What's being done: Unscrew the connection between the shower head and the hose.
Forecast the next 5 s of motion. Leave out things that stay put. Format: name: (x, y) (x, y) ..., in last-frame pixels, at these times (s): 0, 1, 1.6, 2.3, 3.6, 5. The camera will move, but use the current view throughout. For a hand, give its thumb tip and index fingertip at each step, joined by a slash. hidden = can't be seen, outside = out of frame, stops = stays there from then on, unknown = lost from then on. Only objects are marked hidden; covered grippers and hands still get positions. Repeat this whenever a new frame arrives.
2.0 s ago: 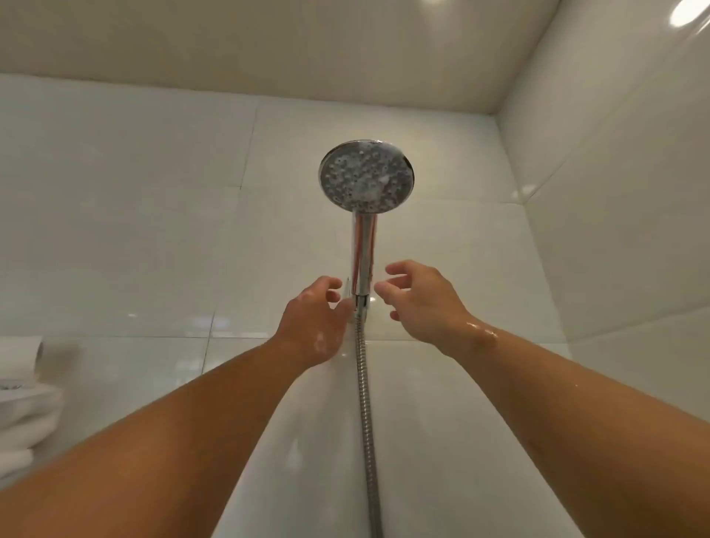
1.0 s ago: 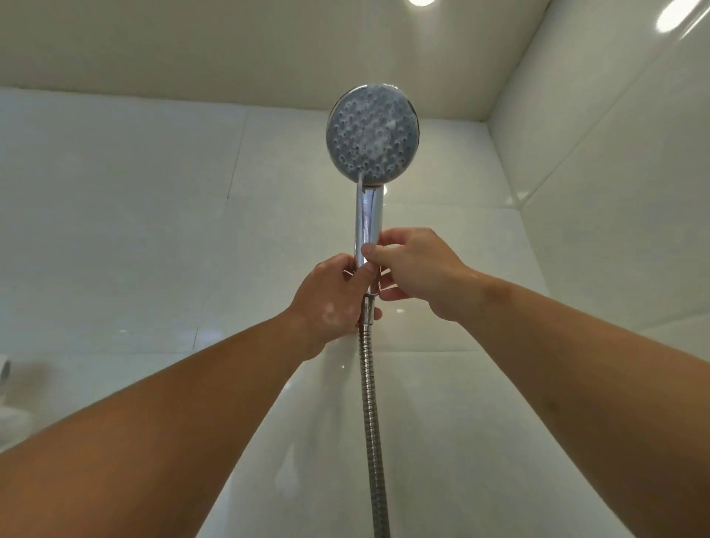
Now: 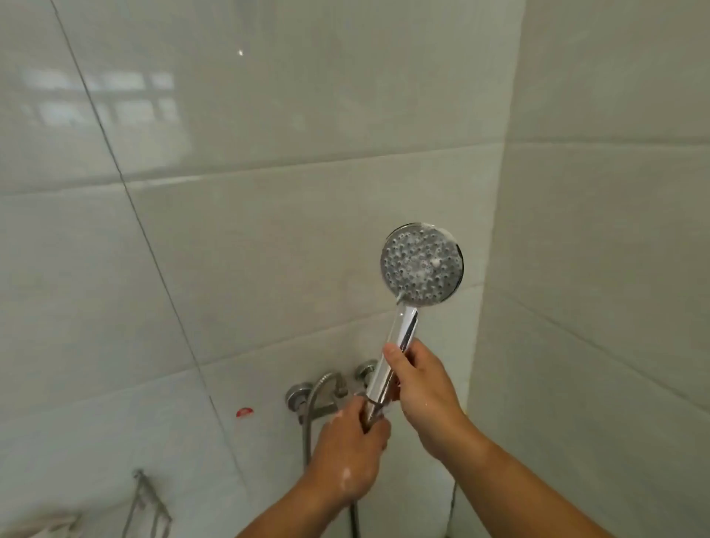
chrome shower head: (420, 272) (476, 414) (507, 416) (507, 403) (532, 406) (538, 403)
flexible metal shower hose: (307, 444) outside (340, 493) (330, 531) (339, 532) (347, 515)
left hand: (383, 416)/(384, 419) outside (420, 517)/outside (426, 513)/outside (433, 508)/outside (435, 516)/outside
right hand: (388, 345)/(383, 359) (422, 452)/(427, 469) (447, 452)/(447, 469) (452, 440)/(452, 456) (470, 440)/(466, 452) (476, 434)/(472, 449)

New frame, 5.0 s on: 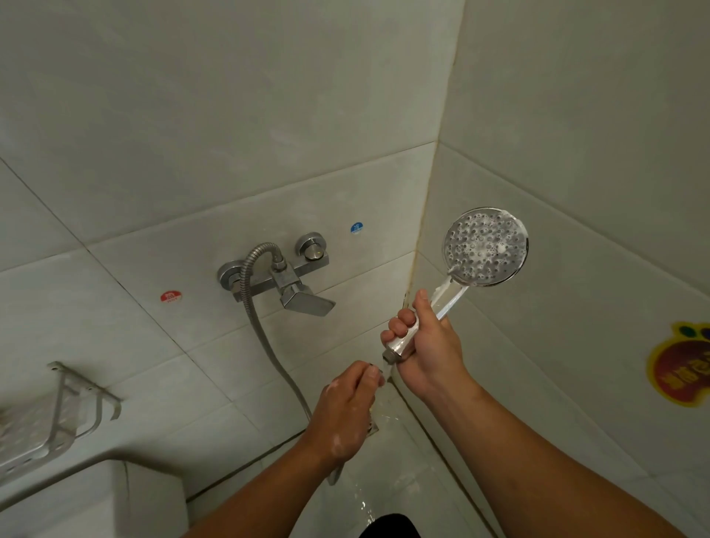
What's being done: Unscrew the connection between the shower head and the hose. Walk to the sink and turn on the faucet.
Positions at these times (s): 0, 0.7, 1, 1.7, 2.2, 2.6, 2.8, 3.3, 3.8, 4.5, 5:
chrome shower head: (483, 253) (419, 356) (389, 410) (367, 434) (331, 433) outside outside outside hidden hidden hidden
flexible metal shower hose: (284, 375) (295, 357) (319, 413) (307, 433) (255, 380) (255, 380) (255, 380) (255, 380) (255, 380) (255, 380) hidden
left hand: (374, 365)/(383, 388) (370, 435)/(367, 440) (363, 462)/(361, 469) (350, 477)/(346, 473) (341, 476)/(348, 475) outside outside unknown
right hand: (417, 291)/(413, 305) (394, 385)/(395, 391) (383, 433)/(387, 436) (372, 457)/(377, 462) (348, 473)/(355, 476) outside outside outside outside unknown

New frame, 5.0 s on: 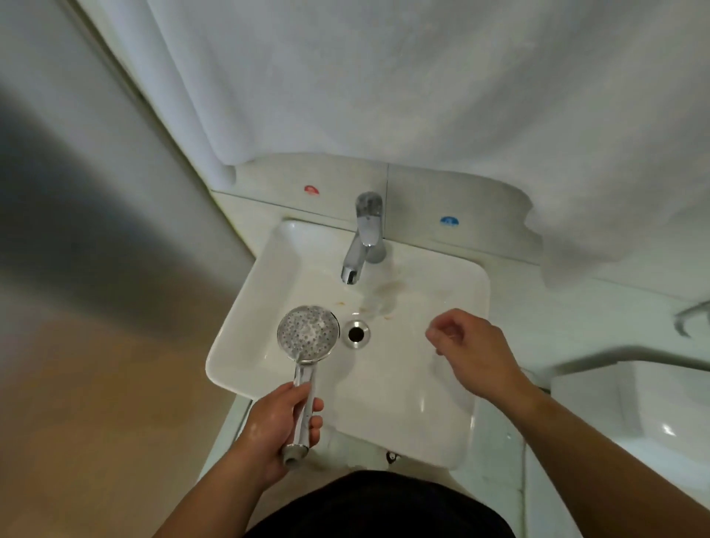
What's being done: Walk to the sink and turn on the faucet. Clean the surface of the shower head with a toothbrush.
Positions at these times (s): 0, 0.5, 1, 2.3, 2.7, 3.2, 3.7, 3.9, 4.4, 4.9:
chrome shower head: (308, 338) (308, 302) (310, 303) (298, 303) (287, 305) (319, 318) (338, 327) (342, 327) stops
translucent white toothbrush: hidden hidden hidden hidden (366, 323) (393, 343) (388, 346) (383, 347) (379, 327) (353, 342)
left hand: (308, 388)/(317, 395) (284, 336)/(289, 342) (282, 335)/(288, 343) (273, 334)/(281, 342) (266, 338)/(270, 345) (293, 346)/(298, 353) (313, 350)/(317, 356) stops
right hand: (428, 329)/(431, 329) (356, 244)/(373, 218) (363, 240)/(375, 223) (370, 274)/(384, 253) (334, 323)/(341, 329) (373, 362)/(374, 354) (389, 355)/(386, 356) (386, 353)/(381, 347) (384, 333)/(382, 318) (363, 344)/(358, 330)

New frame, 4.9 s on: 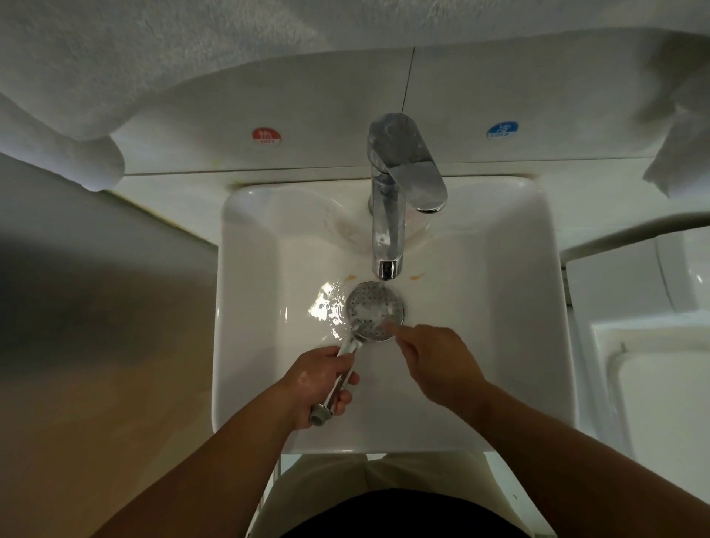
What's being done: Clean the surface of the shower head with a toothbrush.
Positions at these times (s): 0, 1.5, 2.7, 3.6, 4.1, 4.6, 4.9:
chrome shower head: (372, 315) (378, 318) (376, 318) (377, 318) (380, 306) stops
translucent white toothbrush: (390, 328) (405, 302) (389, 310) (403, 311) (407, 304) (402, 323) (412, 316)
left hand: (350, 358)/(356, 361) (353, 359)/(358, 361) (352, 358)/(357, 360) (350, 358)/(356, 359) (354, 343)/(359, 347) (357, 345)/(362, 351) (357, 347)/(362, 353)
right hand: (405, 328)/(390, 310) (404, 310)/(390, 295) (394, 318)/(379, 305) (398, 324)/(386, 313) (409, 313)/(396, 297) (412, 333)/(399, 313) (419, 331)/(405, 310)

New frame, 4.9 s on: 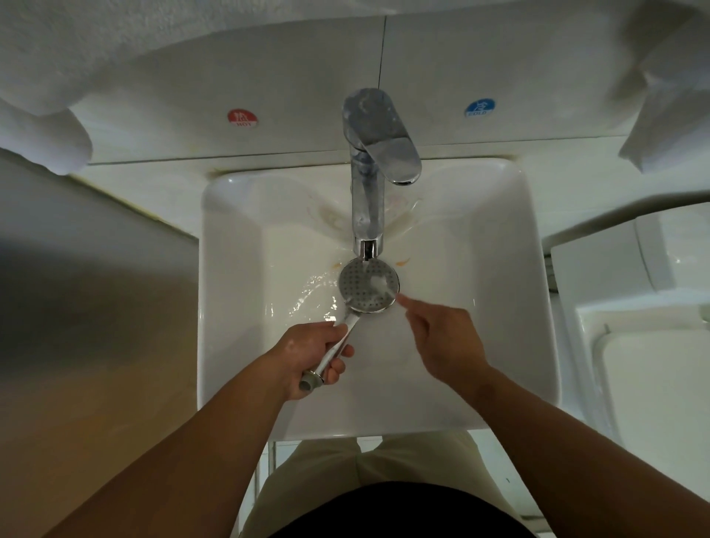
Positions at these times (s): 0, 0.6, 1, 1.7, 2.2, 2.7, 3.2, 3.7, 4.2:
chrome shower head: (366, 289) (356, 287) (350, 284) (349, 286) (349, 287) (348, 292) (361, 300) stops
translucent white toothbrush: (398, 300) (397, 301) (381, 306) (390, 285) (363, 297) (380, 293) (387, 289) (373, 310) (388, 305)
left hand: (344, 332)/(350, 339) (339, 332)/(347, 339) (333, 330)/(341, 337) (332, 331)/(340, 338) (333, 333)/(336, 337) (332, 339)/(330, 338) (332, 338)/(340, 342) (336, 334)/(338, 341) (328, 331)/(328, 340)
right hand: (405, 314)/(391, 295) (403, 320)/(389, 299) (398, 317)/(380, 298) (396, 300)/(380, 282) (383, 297)/(367, 280) (389, 300)/(376, 285) (396, 295)/(382, 280) (389, 311)/(373, 297) (398, 308)/(380, 298)

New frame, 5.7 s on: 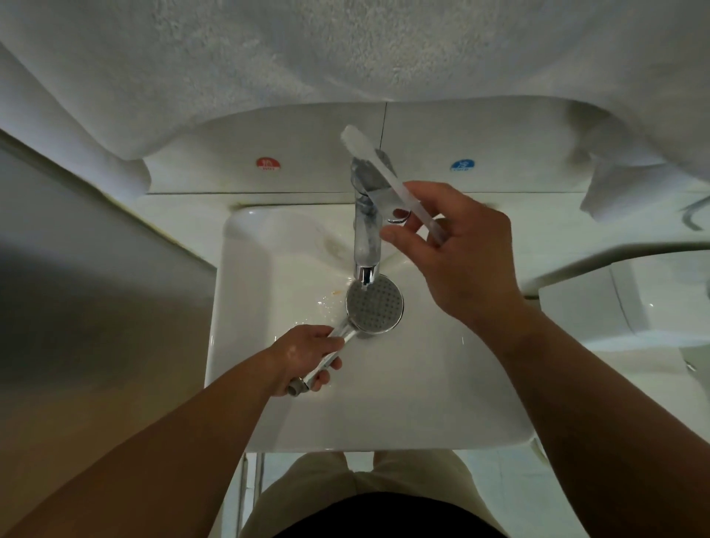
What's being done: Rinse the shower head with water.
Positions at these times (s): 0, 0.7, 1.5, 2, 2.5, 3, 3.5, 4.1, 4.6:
chrome shower head: (373, 307) (365, 320) (365, 328) stops
translucent white toothbrush: (395, 183) (424, 322) (395, 346) (389, 351) (394, 362) (394, 334) (394, 326) (382, 315) (361, 344)
left hand: (339, 342)/(345, 347) (343, 357)/(347, 372) (340, 363)/(345, 379) (341, 362)/(347, 376) (340, 363)/(345, 375) (338, 368)/(340, 368) (339, 366)/(342, 362) (336, 360)/(336, 352) (331, 358)/(330, 347)
right hand: (385, 221)/(400, 188) (436, 313)/(420, 321) (404, 344)/(399, 351) (403, 346)/(396, 353) (404, 355)/(397, 359) (406, 340)/(396, 327) (392, 330)/(385, 317) (384, 323)/(373, 318) (377, 341)/(363, 333)

